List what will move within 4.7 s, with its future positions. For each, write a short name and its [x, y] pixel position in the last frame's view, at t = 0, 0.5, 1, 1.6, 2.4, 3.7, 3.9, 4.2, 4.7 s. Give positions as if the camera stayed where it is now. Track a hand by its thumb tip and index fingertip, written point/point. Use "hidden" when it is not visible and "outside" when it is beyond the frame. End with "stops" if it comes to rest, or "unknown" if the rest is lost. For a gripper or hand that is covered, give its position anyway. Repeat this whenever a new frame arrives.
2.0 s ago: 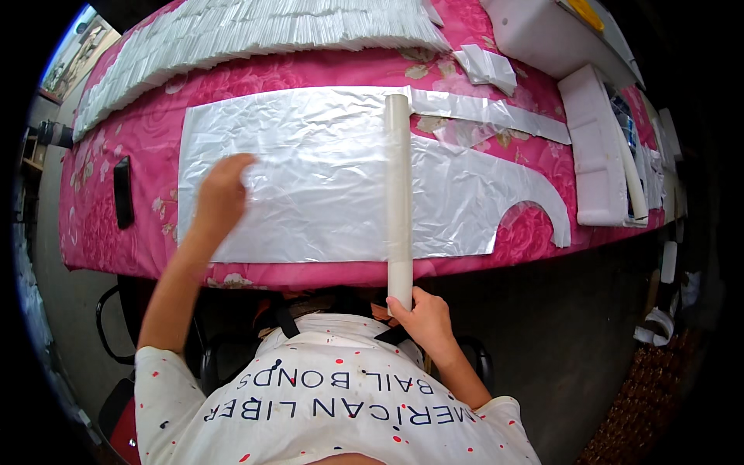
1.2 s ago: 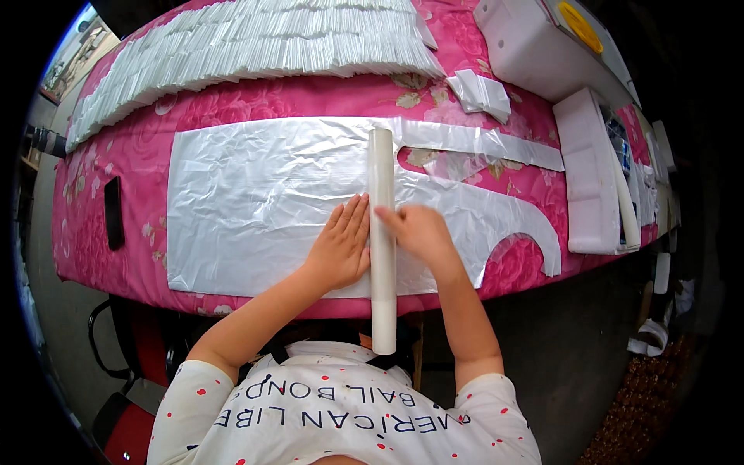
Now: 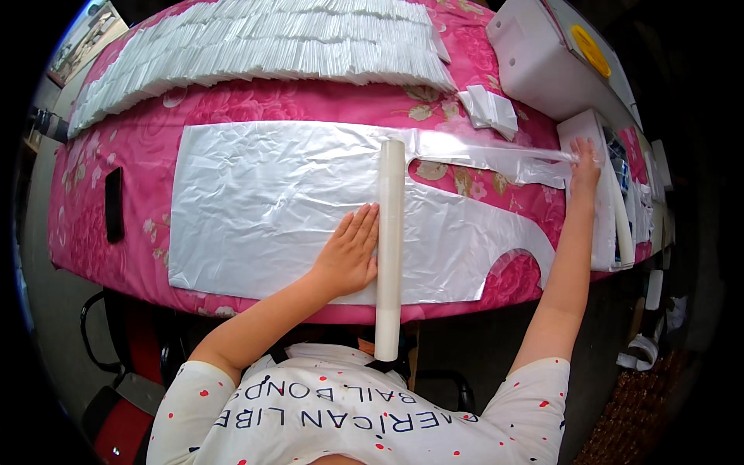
white plastic tube: [391, 246] [391, 246] [391, 246] [389, 249] [300, 241] [243, 232] [238, 223] [205, 216] [216, 229]
thin white plastic apron: [409, 203] [395, 180] [310, 226] [308, 219] [280, 222] [245, 205] [243, 194] [203, 179] [212, 198]
left hand: [373, 258]/[377, 216] [370, 257]/[373, 217] [374, 257]/[377, 213] [372, 185]/[375, 156] [202, 241]/[207, 220] [229, 332]/[210, 296] [232, 323]/[205, 292] [236, 325]/[224, 298] [242, 324]/[237, 301]
right hand: [582, 142]/[582, 137] [369, 174]/[330, 146] [176, 278]/[175, 240] [389, 286]/[391, 258] [261, 326]/[242, 297] [221, 302]/[211, 274] [205, 292]/[194, 260] [182, 246]/[199, 199] [227, 270]/[239, 260]

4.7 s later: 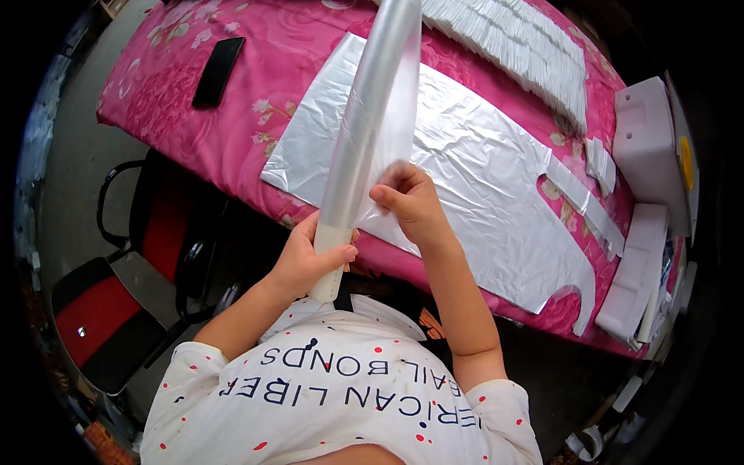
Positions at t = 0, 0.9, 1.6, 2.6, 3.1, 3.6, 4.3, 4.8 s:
white plastic tube: [358, 142] [406, 152] [370, 218] [382, 241] [414, 266] [444, 213] [476, 206] [449, 236]
thin white plastic apron: [378, 110] [454, 124] [441, 183] [475, 193] [469, 188] [469, 169] [476, 188] [476, 188]
left hand: [354, 251]/[351, 225] [343, 229]/[384, 255] [339, 264]/[339, 271] [327, 271]/[330, 281] [370, 266]/[376, 240] [400, 269]/[425, 231] [399, 278]/[424, 248] [397, 276]/[424, 262]
right hand: [371, 188]/[381, 184] [369, 242]/[368, 218] [472, 197]/[468, 190] [539, 160]/[538, 160] [536, 152]/[535, 151] [506, 134]/[504, 134] [477, 214]/[496, 190] [456, 248]/[458, 219]

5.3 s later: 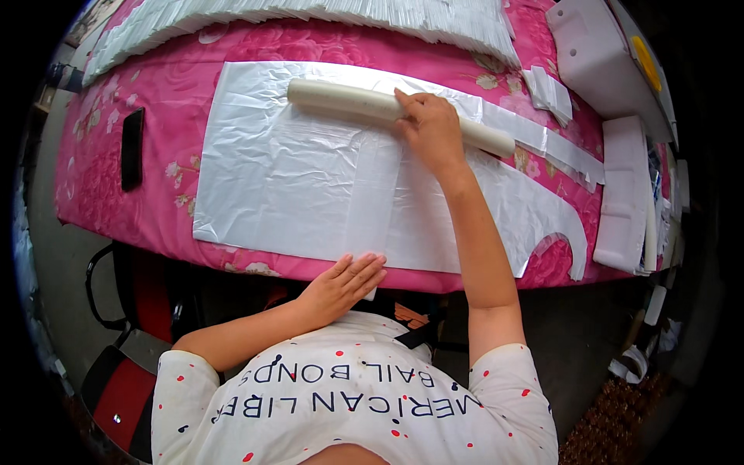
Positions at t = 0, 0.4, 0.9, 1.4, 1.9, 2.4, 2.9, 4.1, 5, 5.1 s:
thin white plastic apron: [372, 192] [372, 192] [374, 213] [380, 174] [380, 172] [379, 195] [374, 181] [381, 182] [340, 265] [356, 243]
left hand: [356, 292]/[380, 270] [339, 284]/[362, 264] [349, 269]/[365, 228] [372, 237]/[369, 185] [369, 228]/[373, 184] [354, 235]/[372, 210] [357, 207]/[346, 165] [349, 225]/[327, 173] [309, 287]/[309, 269] [306, 283]/[305, 261]
right hand: [401, 126]/[395, 95] [393, 245]/[365, 221] [389, 240]/[377, 224] [388, 197]/[393, 211] [389, 210]/[395, 178] [397, 216]/[382, 203] [389, 190]/[394, 199] [374, 186]/[383, 159] [359, 261]/[359, 256] [378, 248]/[380, 243]

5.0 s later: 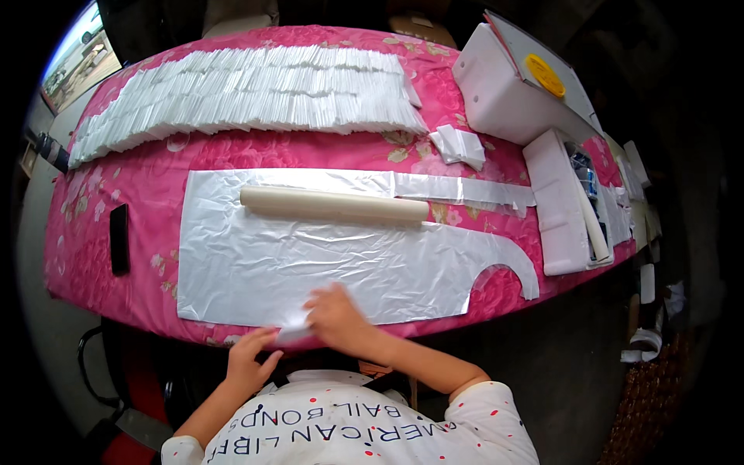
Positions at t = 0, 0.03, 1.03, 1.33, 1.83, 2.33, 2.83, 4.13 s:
thin white plastic apron: [295, 328] [305, 309] [389, 247] [389, 247] [389, 247] [387, 251] [478, 156] hidden
small stack of folded white aprons: [458, 146] [458, 146] [458, 146] [458, 146] [458, 146] [458, 146] [458, 146] [379, 217]
left hand: [277, 353]/[274, 337] [274, 349]/[270, 331] [243, 306]/[222, 263] [248, 308]/[227, 264] [262, 310]/[238, 264] [253, 295]/[233, 250] [427, 183]/[412, 170] [394, 241]/[369, 189]
right hand: [316, 327]/[314, 323] [329, 314]/[329, 309] [413, 288]/[425, 258] [420, 285]/[435, 252] [433, 275]/[441, 253] [400, 258]/[409, 256] [476, 168]/[477, 167] [375, 239]/[414, 180]

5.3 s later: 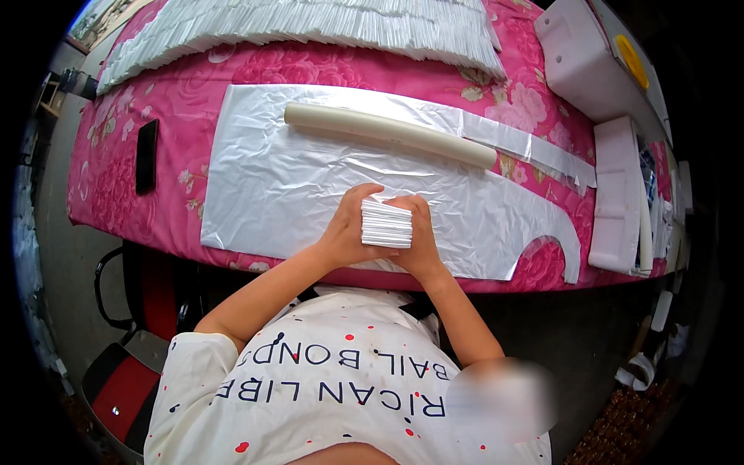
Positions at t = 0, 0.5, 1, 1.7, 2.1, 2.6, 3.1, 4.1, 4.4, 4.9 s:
small stack of folded white aprons: [386, 223] [406, 231] [380, 258] [366, 222] [458, 149] [510, 3] [486, 2] [492, 8] stops
left hand: [393, 253]/[380, 191] [375, 271]/[379, 170] [372, 271]/[406, 207] [360, 234]/[367, 198] [317, 229]/[302, 166] [283, 233]/[257, 188] [281, 237]/[255, 195] [279, 234]/[255, 193] [278, 229]/[256, 191] [273, 212]/[257, 177]
right hand: [378, 235]/[389, 206] [397, 252]/[387, 214] [402, 272]/[352, 256] [380, 242]/[377, 212] [455, 181]/[464, 164] [514, 20]/[518, 23] [487, 17]/[489, 26] [501, 20]/[496, 25] [507, 30]/[503, 33] [544, 51]/[540, 17]

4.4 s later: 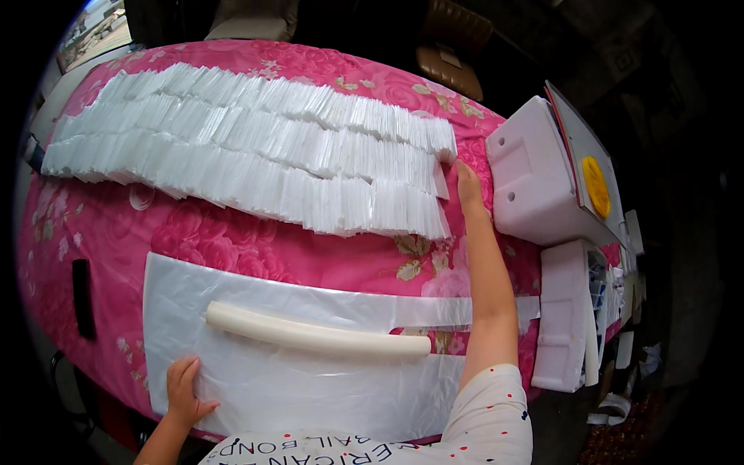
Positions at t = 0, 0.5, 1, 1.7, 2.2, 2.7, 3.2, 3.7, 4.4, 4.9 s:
white plastic tube: [316, 337] [316, 337] [316, 337] [319, 337] [324, 279] [339, 244] [341, 249] [446, 86] [414, 112] [441, 82]
left hand: [221, 405]/[194, 364] [214, 394]/[192, 359] [223, 411]/[217, 396] [238, 416]/[233, 400] [234, 414]/[227, 397] [242, 413]/[236, 395] [227, 406]/[219, 387] [197, 413]/[177, 385] stops
right hand: [457, 160]/[451, 160] [497, 354]/[513, 285] unknown

